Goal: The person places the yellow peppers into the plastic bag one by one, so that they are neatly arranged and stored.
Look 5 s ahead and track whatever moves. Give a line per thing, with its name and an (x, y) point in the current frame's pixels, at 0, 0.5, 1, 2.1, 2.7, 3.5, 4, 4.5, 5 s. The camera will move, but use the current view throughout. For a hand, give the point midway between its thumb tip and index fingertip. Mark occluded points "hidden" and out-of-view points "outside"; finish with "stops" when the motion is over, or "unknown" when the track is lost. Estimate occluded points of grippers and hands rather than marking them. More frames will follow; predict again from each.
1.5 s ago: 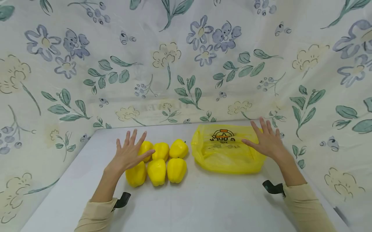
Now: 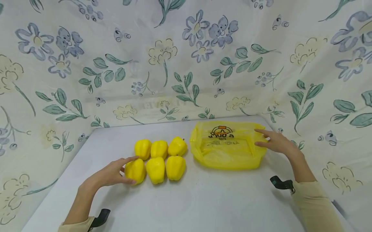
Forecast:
yellow bell pepper: (135, 171) (136, 171) (135, 171) (133, 163) (142, 153) (167, 143) (186, 140) (202, 137) (215, 137)
left hand: (134, 170) (133, 171) (133, 170) (130, 161) (139, 153) (165, 143) (184, 140) (200, 138) (213, 139)

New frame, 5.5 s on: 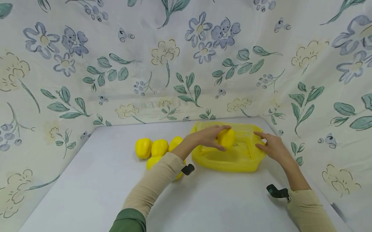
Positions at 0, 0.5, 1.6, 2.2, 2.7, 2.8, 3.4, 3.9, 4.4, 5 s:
yellow bell pepper: (227, 138) (234, 139) (243, 143) (243, 143) (242, 143) stops
left hand: (225, 139) (232, 140) (241, 141) (240, 142) (240, 141) (240, 141) (234, 138) (205, 128) (173, 139) (150, 160)

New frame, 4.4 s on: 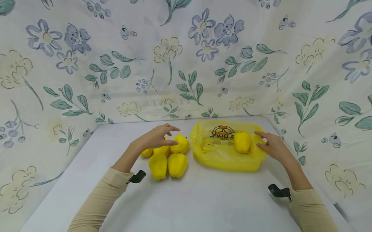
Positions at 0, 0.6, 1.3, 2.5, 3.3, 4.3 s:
yellow bell pepper: (158, 166) (158, 166) (158, 167) (157, 167) (163, 156) (188, 136)
left hand: (175, 137) (152, 158) (152, 166) (153, 166) (159, 156) (183, 135)

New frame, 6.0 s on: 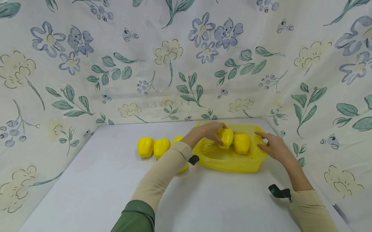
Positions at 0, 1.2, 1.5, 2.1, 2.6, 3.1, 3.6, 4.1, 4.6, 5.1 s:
yellow bell pepper: (184, 169) (184, 169) (184, 169) (184, 169) (184, 169) (184, 169) (184, 169) (176, 165) stops
left hand: (221, 136) (222, 138) (222, 137) (213, 130) (191, 128) (176, 138) (171, 154) (169, 161) (170, 164) (171, 165)

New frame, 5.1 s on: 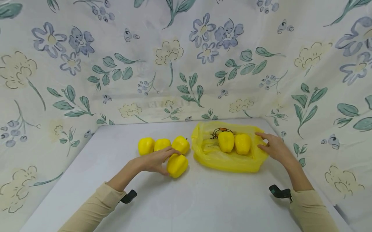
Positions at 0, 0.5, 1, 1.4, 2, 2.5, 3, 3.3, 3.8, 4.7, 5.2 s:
yellow bell pepper: (178, 166) (179, 163) (179, 152) (182, 146) (191, 135) (201, 130) (211, 133) (212, 135) (212, 136) (211, 138) (210, 139)
left hand: (171, 165) (173, 162) (173, 152) (177, 146) (185, 136) (196, 131) (207, 133) (208, 135) stops

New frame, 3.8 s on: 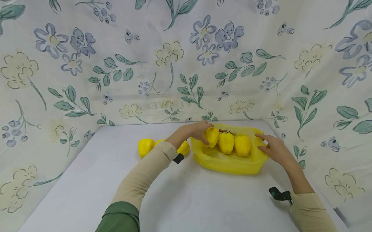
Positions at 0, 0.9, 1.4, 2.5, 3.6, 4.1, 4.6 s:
left hand: (208, 136) (207, 138) (208, 138) (185, 131) (147, 146) stops

